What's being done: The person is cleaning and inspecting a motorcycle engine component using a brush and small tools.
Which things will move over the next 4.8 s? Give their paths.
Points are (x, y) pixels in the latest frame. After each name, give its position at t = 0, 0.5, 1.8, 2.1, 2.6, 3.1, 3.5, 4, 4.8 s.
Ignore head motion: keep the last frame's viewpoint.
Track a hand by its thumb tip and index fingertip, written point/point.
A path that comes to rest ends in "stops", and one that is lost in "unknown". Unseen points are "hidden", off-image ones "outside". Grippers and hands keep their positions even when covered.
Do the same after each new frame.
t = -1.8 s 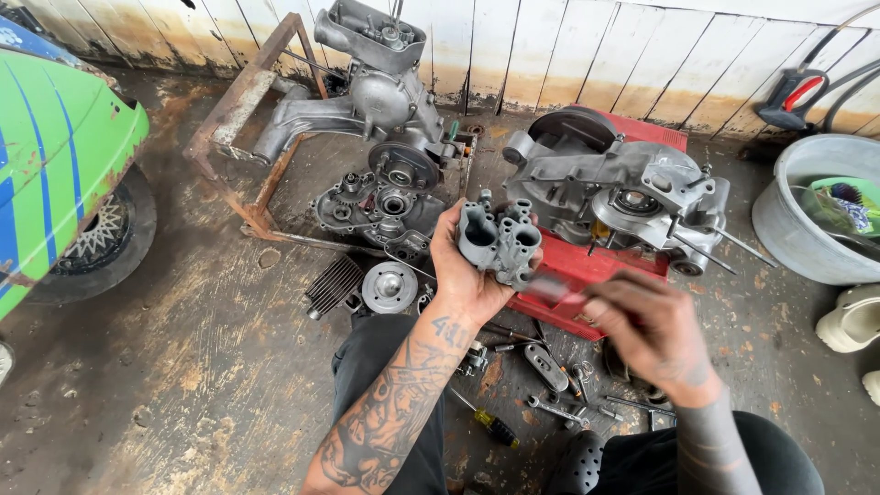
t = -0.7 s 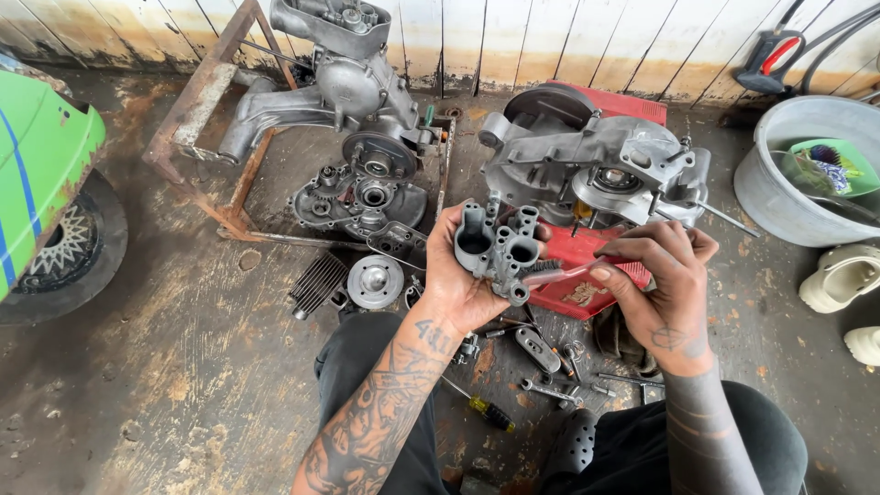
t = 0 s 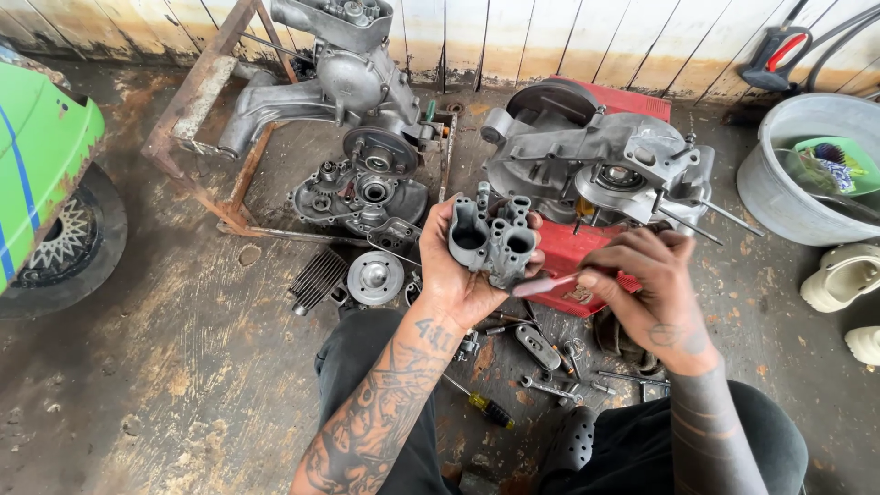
grey metal carburetor body: (492, 238) (503, 243) (517, 247) (512, 244) (505, 233) (499, 237) (500, 234) (504, 240) (520, 270)
red toothbrush: (575, 276) (575, 276) (571, 278) (576, 270) (572, 272) (582, 271) (566, 273) (568, 287) (609, 266)
left hand: (454, 200)/(530, 211) (463, 208)/(507, 205) (490, 200)/(516, 210) (484, 205)/(505, 208) (481, 205)/(489, 195) (462, 202)/(486, 196) (466, 205)/(491, 196) (466, 209)/(498, 200) (526, 281)/(521, 224)
right hand: (572, 285)/(580, 271) (571, 286)/(581, 272) (576, 280)/(588, 260) (577, 269)/(593, 252) (578, 275)/(593, 262) (587, 271)/(603, 258) (575, 278)/(591, 261) (581, 286)/(598, 270) (607, 271)/(621, 261)

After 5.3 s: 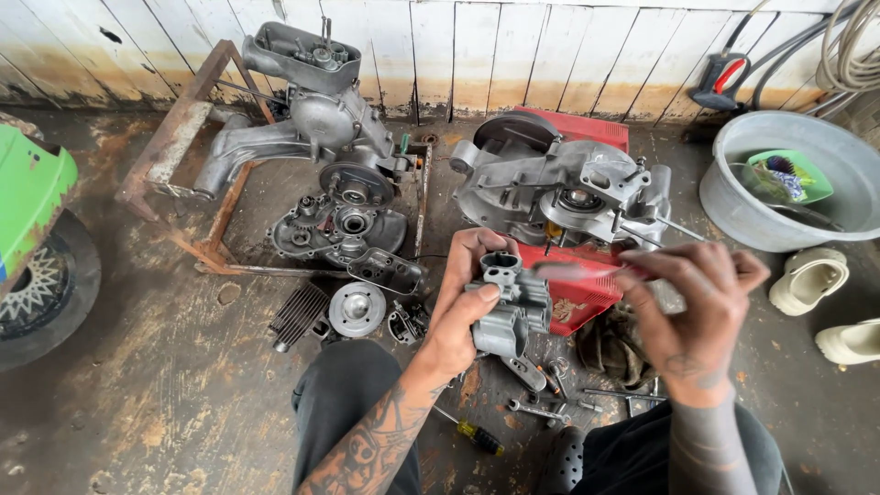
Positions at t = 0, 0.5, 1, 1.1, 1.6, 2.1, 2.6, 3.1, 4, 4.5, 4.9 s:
grey metal carburetor body: (506, 302) (520, 317) (524, 336) (522, 331) (520, 334) (509, 302) (519, 308) (527, 304) (575, 292) (522, 308) (505, 293)
red toothbrush: (602, 272) (598, 262) (578, 296) (600, 261) (580, 297) (608, 292) (573, 279) (555, 262) (591, 241) (619, 253) (633, 269)
left hand: (491, 298)/(504, 243) (490, 288)/(522, 247) (502, 290)/(533, 254) (502, 293)/(529, 251) (497, 294)/(537, 253) (525, 324)/(499, 256) (544, 334)/(516, 288) (549, 323)/(516, 267) (614, 362)/(523, 242) (563, 362)/(490, 277) (531, 349)/(486, 255)
right hand: (606, 272)/(623, 256) (597, 263)/(603, 251) (577, 297)/(578, 281) (598, 261)/(608, 248) (587, 299)/(590, 276) (617, 292)/(621, 274) (564, 279)/(530, 261) (546, 290)/(538, 274) (596, 284)/(564, 278) (636, 252)/(578, 249) (630, 267)/(620, 264)

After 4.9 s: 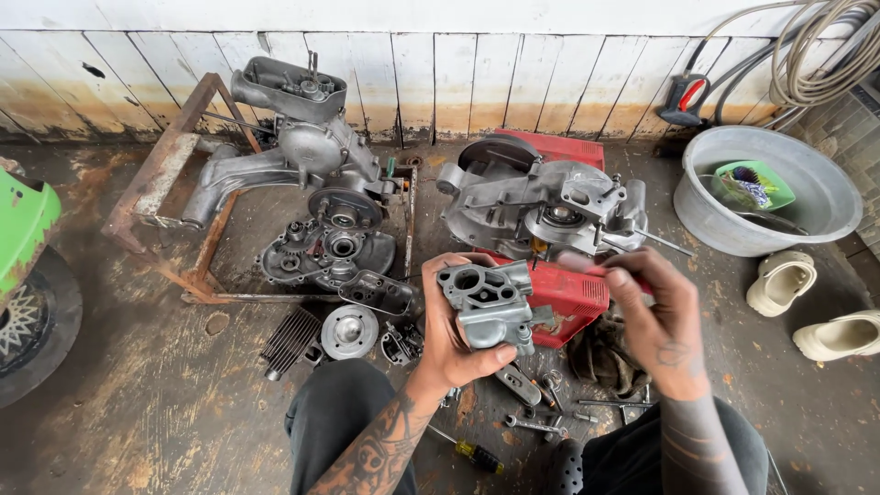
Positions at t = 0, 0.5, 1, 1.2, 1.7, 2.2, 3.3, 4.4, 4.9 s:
grey metal carburetor body: (490, 304) (480, 293) (454, 278) (439, 276) (435, 276) (462, 300) (470, 281) (493, 278) (448, 262)
red toothbrush: (610, 275) (550, 282) (551, 292) (587, 268) (548, 285) (570, 287) (538, 305) (546, 293) (497, 305)
left hand: (517, 357)/(470, 268) (505, 332)/(457, 255) (460, 308)/(435, 243) (435, 313)/(418, 238) (416, 305)/(428, 232) (413, 298)/(478, 253) (427, 262)/(471, 251) (470, 274)/(492, 261) (424, 264)/(443, 252)
right hand: (607, 273)/(598, 271) (557, 289)/(553, 288) (561, 296)/(559, 298) (595, 276)/(589, 275) (552, 295)/(548, 291) (572, 293)/(576, 281) (547, 311)/(566, 294) (552, 298)/(576, 289) (516, 324)/(529, 325)

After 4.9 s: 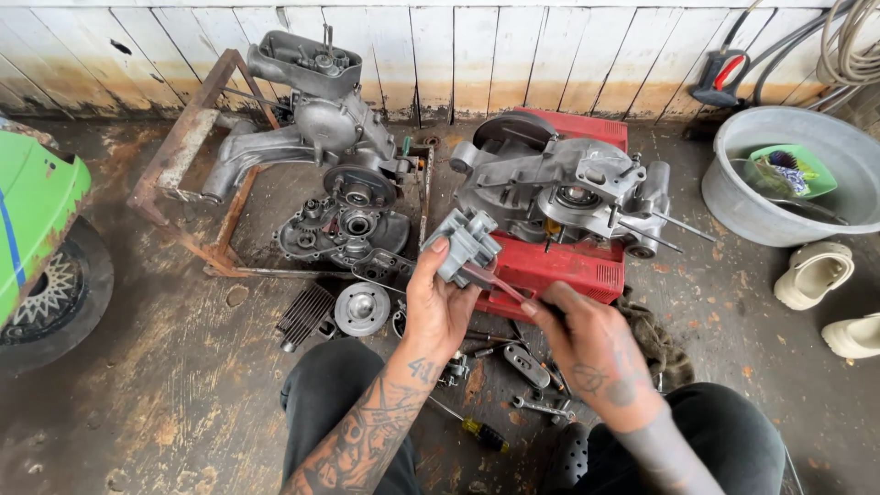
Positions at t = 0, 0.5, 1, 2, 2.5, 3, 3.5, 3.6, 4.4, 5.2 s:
grey metal carburetor body: (463, 246) (481, 254) (475, 259) (461, 257) (457, 254) (472, 253) (483, 259) (504, 268) (550, 289) (547, 282)
red toothbrush: (512, 293) (492, 306) (528, 304) (598, 274) (504, 299) (518, 289) (614, 241) (586, 244) (627, 261) (628, 259)
left hand: (439, 247)/(459, 236) (449, 251)/(479, 241) (444, 242)/(471, 238) (452, 242)/(471, 240) (465, 237)/(441, 250) (480, 238)/(453, 241) (454, 237)/(484, 237) (477, 237)/(504, 250) (520, 290)/(527, 277) (517, 289)/(526, 263)
right hand: (530, 313)/(544, 315) (501, 328)/(509, 327) (554, 329)/(552, 314) (616, 292)/(623, 286) (513, 320)/(515, 317) (519, 300)/(523, 289) (609, 270)/(609, 259) (580, 278)/(578, 253) (596, 286)/(598, 268) (582, 291)/(594, 272)

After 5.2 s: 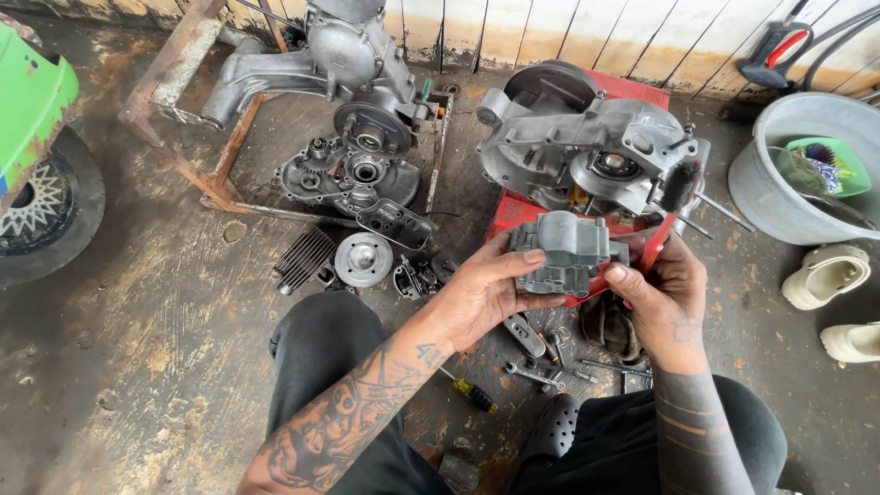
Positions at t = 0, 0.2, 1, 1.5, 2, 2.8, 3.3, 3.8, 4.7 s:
grey metal carburetor body: (565, 253) (562, 251) (494, 244) (498, 252) (501, 278) (492, 264) (513, 299) (516, 302) (497, 243)
red toothbrush: (657, 237) (649, 236) (580, 286) (566, 290) (589, 260) (580, 273) (561, 295) (614, 285) (569, 299)
left hand: (534, 258)/(544, 232) (528, 240)/(541, 237) (485, 215)/(495, 191) (509, 250)/(491, 205) (478, 237)/(521, 223) (459, 233)/(500, 205) (521, 359)/(499, 260) (517, 340)/(500, 304) (487, 271)/(491, 275)
right hand: (603, 266)/(616, 248) (578, 269)/(602, 248) (580, 293)/(571, 287) (576, 300)/(583, 290) (587, 271)/(581, 274) (588, 283)/(590, 284) (572, 295)/(581, 338) (622, 302)/(613, 298) (582, 317)/(581, 311)

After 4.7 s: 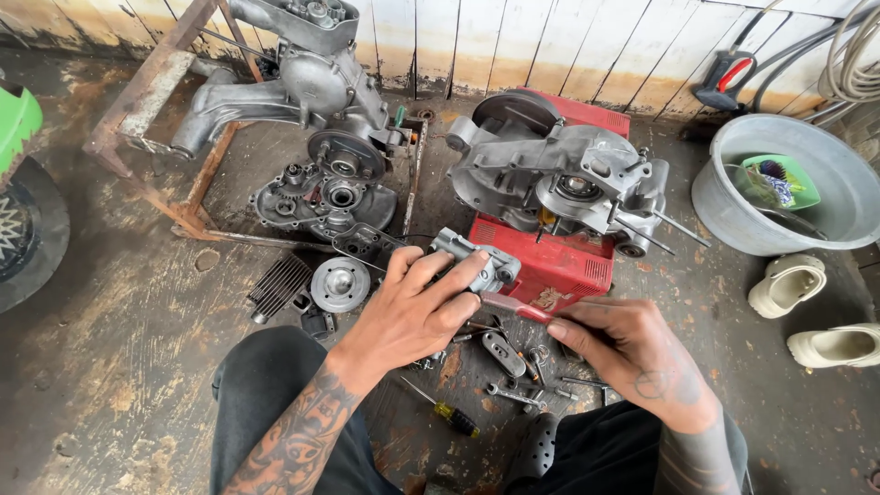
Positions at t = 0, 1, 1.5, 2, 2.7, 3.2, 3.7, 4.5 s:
grey metal carburetor body: (472, 265) (461, 260) (458, 253) (498, 282) (488, 279) (462, 262) (436, 251) (394, 223)
red toothbrush: (543, 318) (567, 269) (543, 293) (547, 276) (552, 270) (538, 250) (511, 276) (533, 265)
left hand: (464, 293)/(466, 297) (446, 297)/(465, 283) (448, 287)/(468, 273) (488, 307)/(509, 328) (488, 322)/(467, 226) (462, 264)/(447, 233) (445, 265)/(421, 221) (400, 228)/(373, 199)
right hand: (556, 335)/(555, 329) (580, 282)/(599, 284) (562, 313)/(575, 298) (560, 290)/(532, 282) (530, 309)/(517, 289) (519, 299)/(524, 288) (519, 300)/(516, 277) (549, 291)/(543, 274)

